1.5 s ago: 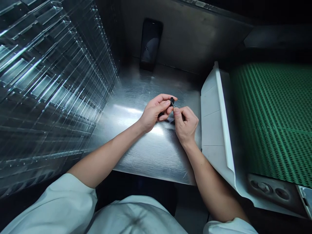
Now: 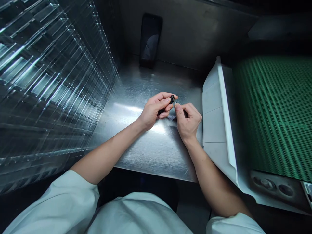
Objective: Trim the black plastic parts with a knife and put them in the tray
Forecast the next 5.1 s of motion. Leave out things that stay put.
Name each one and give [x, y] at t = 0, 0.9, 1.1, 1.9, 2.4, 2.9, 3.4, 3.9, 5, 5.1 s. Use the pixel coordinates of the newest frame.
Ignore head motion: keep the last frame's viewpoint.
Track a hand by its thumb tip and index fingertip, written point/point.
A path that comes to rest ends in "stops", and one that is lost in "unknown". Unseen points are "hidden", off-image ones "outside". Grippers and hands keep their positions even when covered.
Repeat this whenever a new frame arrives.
utility knife with cream handle: [183, 111] [185, 113] [171, 115] [195, 107] [188, 108] [185, 108] [182, 108] [189, 106] [180, 112] [180, 112]
small black plastic part: [169, 103] [163, 111] [163, 106] [172, 109] [171, 108] [170, 107] [168, 108] [171, 109] [167, 100] [167, 100]
left hand: [175, 98]/[177, 99] [167, 100]/[167, 103] [162, 100]/[162, 101] [175, 105]/[174, 107] [175, 100]/[175, 103] [175, 101]/[177, 104] [172, 100]/[172, 103] [176, 105]/[179, 104] [169, 96]/[176, 94] [169, 96]/[176, 94]
right hand: [177, 105]/[177, 116] [175, 108]/[175, 107] [166, 113]/[165, 107] [181, 103]/[182, 107] [177, 105]/[177, 109] [176, 106]/[177, 109] [175, 107]/[175, 108] [179, 104]/[179, 107] [174, 106]/[172, 113] [174, 106]/[172, 113]

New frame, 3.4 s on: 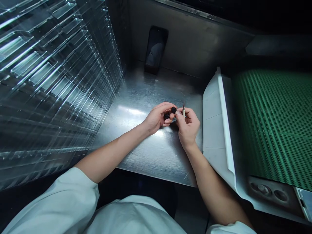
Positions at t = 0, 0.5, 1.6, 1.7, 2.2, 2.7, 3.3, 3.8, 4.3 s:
utility knife with cream handle: [184, 113] [191, 112] [181, 117] [181, 117] [182, 116] [182, 116] [181, 117] [185, 112] [191, 116]
small black plastic part: [171, 112] [173, 114] [170, 105] [170, 105] [170, 105] [170, 105] [170, 106] [171, 110] [172, 113]
left hand: [174, 105]/[175, 108] [178, 110]/[181, 109] [172, 102]/[179, 100] [172, 101]/[179, 100] [173, 101]/[179, 101] [173, 102]/[179, 100] [173, 102]/[179, 101] [176, 106]/[181, 106] [184, 107]/[179, 107]
right hand: [177, 112]/[177, 113] [182, 109]/[181, 112] [176, 111]/[174, 117] [176, 111]/[174, 117] [177, 111]/[174, 117] [177, 111]/[174, 117] [176, 111]/[174, 117] [181, 111]/[179, 113] [186, 109]/[179, 114]

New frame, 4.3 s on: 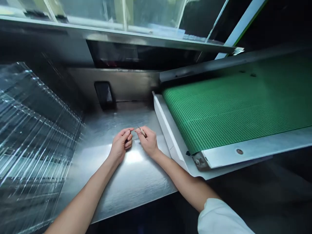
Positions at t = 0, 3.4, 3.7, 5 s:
utility knife with cream handle: [143, 133] hidden [131, 139] [138, 137]

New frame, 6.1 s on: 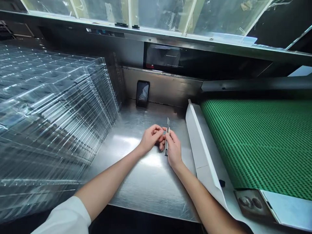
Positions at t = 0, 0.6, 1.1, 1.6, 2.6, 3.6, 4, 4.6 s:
utility knife with cream handle: [167, 137] [161, 131] [161, 131] [160, 131] [160, 132] [168, 132] [168, 139] hidden
left hand: [166, 129]/[163, 132] [161, 126]/[158, 131] [164, 128]/[159, 130] [164, 128]/[158, 132] [163, 128]/[159, 132] [153, 124]/[152, 118] [134, 113]/[135, 113] [139, 115]/[141, 115]
right hand: [166, 132]/[163, 128] [160, 134]/[159, 129] [161, 134]/[159, 130] [160, 134]/[159, 131] [160, 134]/[159, 131] [167, 134]/[167, 127] [161, 138]/[161, 134] unknown

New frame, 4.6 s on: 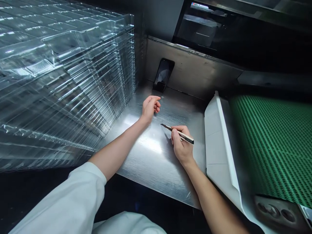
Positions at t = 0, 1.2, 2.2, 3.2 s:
left hand: [158, 99]/[159, 100] [160, 101]/[162, 102] [161, 101]/[163, 103] [162, 102]/[163, 105]

